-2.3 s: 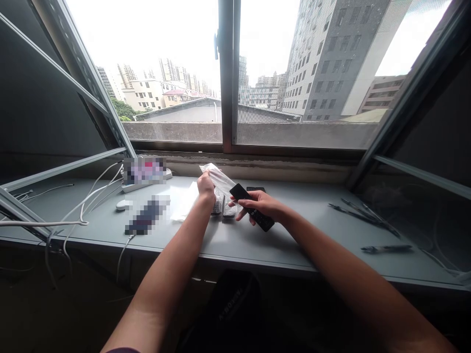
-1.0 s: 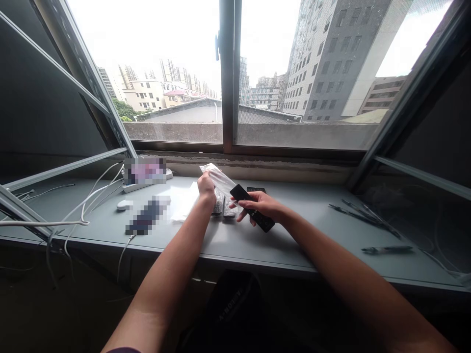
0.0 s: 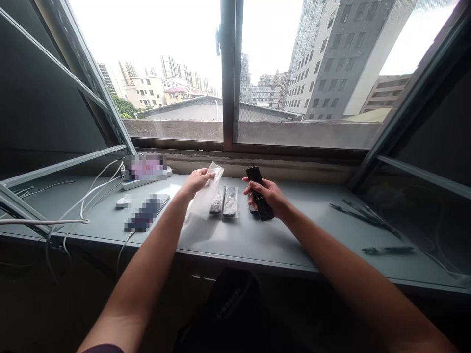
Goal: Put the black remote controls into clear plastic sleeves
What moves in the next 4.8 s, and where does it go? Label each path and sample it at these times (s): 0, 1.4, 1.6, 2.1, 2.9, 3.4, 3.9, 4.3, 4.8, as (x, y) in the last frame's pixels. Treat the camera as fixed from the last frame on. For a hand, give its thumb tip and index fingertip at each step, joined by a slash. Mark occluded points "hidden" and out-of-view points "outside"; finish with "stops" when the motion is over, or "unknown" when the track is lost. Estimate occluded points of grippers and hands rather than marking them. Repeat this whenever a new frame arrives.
black remote control: (260, 193) (260, 185) (260, 185) (256, 186) (253, 185) (251, 193) (247, 197) (246, 200) (247, 202)
clear plastic sleeve: (206, 191) (187, 198) stops
left hand: (214, 174)/(212, 173) (232, 168)/(235, 174) (231, 169)/(234, 175) (228, 172)/(231, 180) (228, 172)/(231, 180) (229, 172)/(231, 180) (229, 171)/(232, 180) (228, 172)/(231, 180) (231, 181)/(228, 186)
right hand: (251, 182)/(245, 180) (256, 175)/(250, 179) (260, 175)/(253, 177) (253, 180)/(252, 180) (249, 181)/(251, 172) (248, 187)/(244, 184) (244, 194)/(240, 191) (244, 198)/(241, 194) (241, 203)/(238, 193)

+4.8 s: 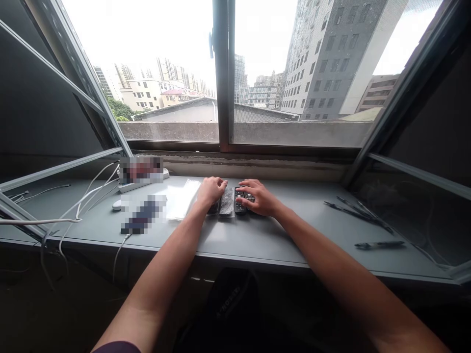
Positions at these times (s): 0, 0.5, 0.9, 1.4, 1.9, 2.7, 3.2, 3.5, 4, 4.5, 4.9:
black remote control: (227, 202) (224, 203) (226, 196) (228, 182) (233, 191) (235, 196) (235, 197) (235, 195) (249, 211) (254, 201) (251, 215)
clear plastic sleeve: (227, 201) (224, 202) (226, 195) (228, 180) (233, 191) (235, 196) (232, 195) (228, 185) (224, 180) (217, 180) (220, 188)
left hand: (227, 181)/(224, 187) (227, 188)/(227, 189) (225, 179)/(224, 180) (227, 172)/(223, 168) (222, 166)/(225, 174) (223, 169)/(226, 173) (226, 170)/(234, 177) (224, 167)/(230, 174) (220, 167)/(227, 172) (208, 168)/(217, 167) (217, 171)/(224, 172)
right hand: (237, 202)/(234, 193) (226, 217)/(220, 215) (230, 198)/(226, 198) (232, 197)/(230, 197) (230, 198)/(231, 199) (230, 201)/(233, 201) (229, 201)/(231, 201) (230, 199)/(232, 200) (230, 198)/(233, 199) (240, 183)/(235, 180) (231, 207)/(223, 207)

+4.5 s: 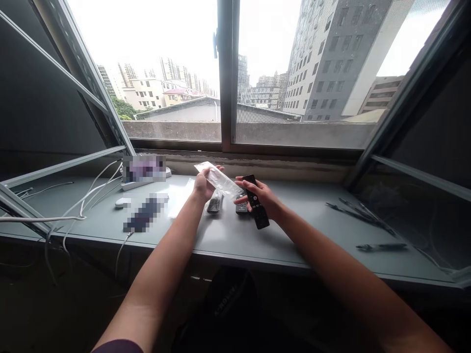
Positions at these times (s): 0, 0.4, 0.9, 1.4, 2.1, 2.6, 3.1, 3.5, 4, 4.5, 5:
black remote control: (256, 201) (252, 215) (252, 212) (254, 209) (252, 209) (244, 188) (252, 176) (247, 180) (246, 189) (243, 185) (243, 183)
clear plastic sleeve: (219, 179) (222, 187) (222, 185) (210, 176) (183, 198) stops
left hand: (211, 167)/(219, 166) (219, 170)/(226, 171) (216, 168)/(221, 170) (206, 177)/(200, 168) (209, 177)/(210, 175) (235, 166)/(233, 163) (229, 169)/(232, 170) (228, 175)/(233, 179) (231, 178)/(234, 181) (228, 176)/(231, 181) (227, 176)/(230, 181)
right hand: (242, 183)/(237, 180) (233, 206)/(225, 206) (234, 204)/(225, 202) (236, 199)/(228, 198) (240, 185)/(232, 196) (245, 174)/(234, 183) (256, 171)/(252, 171) (251, 174)/(241, 176) (248, 177)/(238, 181) (251, 176)/(239, 178) (241, 177)/(244, 176)

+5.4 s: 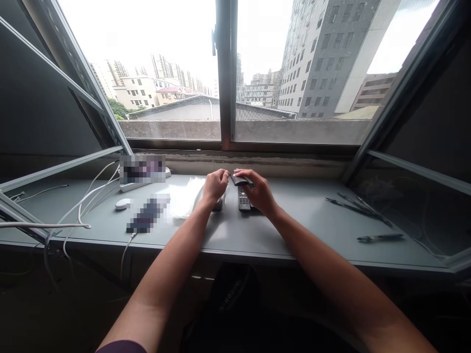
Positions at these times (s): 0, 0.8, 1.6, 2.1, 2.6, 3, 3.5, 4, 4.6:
black remote control: (241, 180) (234, 200) (235, 203) stops
black remote control: (218, 204) (218, 204) (218, 203) (226, 189) (234, 191) (235, 195) (235, 196) (236, 195) (237, 192)
clear plastic sleeve: (218, 204) (218, 204) (218, 203) (226, 187) (234, 189) (235, 195) (236, 196) (237, 194) (236, 190)
left hand: (227, 172)/(231, 176) (226, 181)/(228, 183) (225, 190)/(225, 179) (227, 172)/(228, 160) (226, 166)/(232, 169) (222, 170)/(232, 173) (220, 170)/(230, 171) (220, 167)/(231, 170) (225, 167)/(235, 173)
right hand: (239, 182)/(236, 177) (231, 193)/(227, 191) (231, 195)/(228, 198) (233, 182)/(231, 192) (230, 186)/(228, 187) (226, 194)/(229, 196) (226, 194)/(228, 195) (227, 193)/(229, 194) (230, 189)/(231, 190)

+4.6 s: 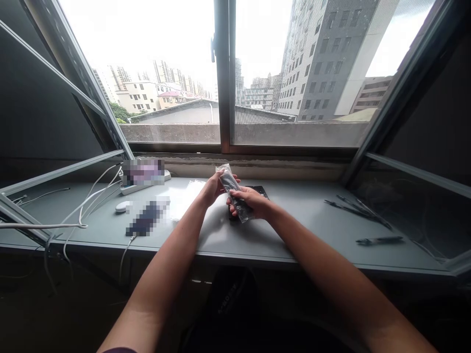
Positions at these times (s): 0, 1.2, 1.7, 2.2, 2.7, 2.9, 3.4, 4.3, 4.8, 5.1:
black remote control: (235, 195) (240, 197) (246, 200) (250, 193) (249, 193) (247, 195) (244, 197) (248, 193) (245, 202) (246, 202)
clear plastic sleeve: (233, 193) (230, 182) (210, 174) (219, 173) (222, 181) (219, 179) (209, 177) (207, 174) (213, 173) (211, 175)
left hand: (224, 170)/(235, 176) (231, 173)/(237, 180) (205, 168)/(209, 167) (216, 172)/(219, 171) unknown
right hand: (229, 192)/(230, 193) (229, 192)/(231, 194) (232, 187)/(233, 191) (242, 174)/(237, 175) (239, 176)/(234, 175) (235, 180)/(230, 176) (230, 185)/(227, 190) (237, 178)/(235, 185) (234, 182)/(229, 191) (234, 184)/(227, 193)

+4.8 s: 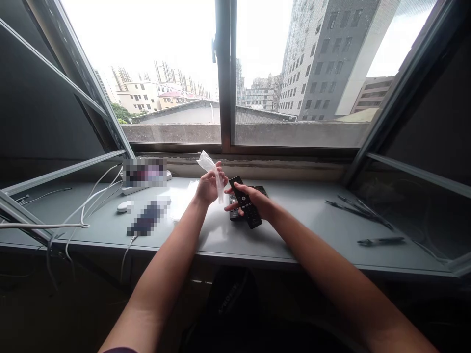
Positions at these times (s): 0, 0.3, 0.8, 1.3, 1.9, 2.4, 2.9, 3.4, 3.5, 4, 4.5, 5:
black remote control: (246, 202) (247, 203) (248, 198) (247, 199) (247, 200) (248, 197) (250, 195) (249, 197) (249, 196) (248, 202) (245, 185) (244, 181)
clear plastic sleeve: (214, 174) (212, 175) (211, 183) (219, 176) (213, 178) (213, 176) (212, 177) (188, 193) (188, 197) stops
left hand: (219, 173)/(218, 161) (216, 169)/(213, 159) (203, 169)/(202, 161) (218, 168)/(222, 166) (204, 170)/(205, 163) (204, 170)/(206, 165) (214, 174)/(213, 169) (190, 182)/(188, 179) (192, 180)/(186, 180) (245, 178)/(245, 178) (226, 175)/(228, 180) (226, 178)/(225, 183)
right hand: (235, 182)/(230, 191) (235, 184)/(228, 193) (236, 180)/(233, 193) (231, 186)/(230, 193) (230, 187)/(231, 195) (232, 182)/(233, 190) (235, 180)/(236, 187) (234, 181)/(236, 190) (233, 181)/(236, 191) (232, 187)/(234, 192) (242, 176)/(237, 183) (244, 178)/(239, 181)

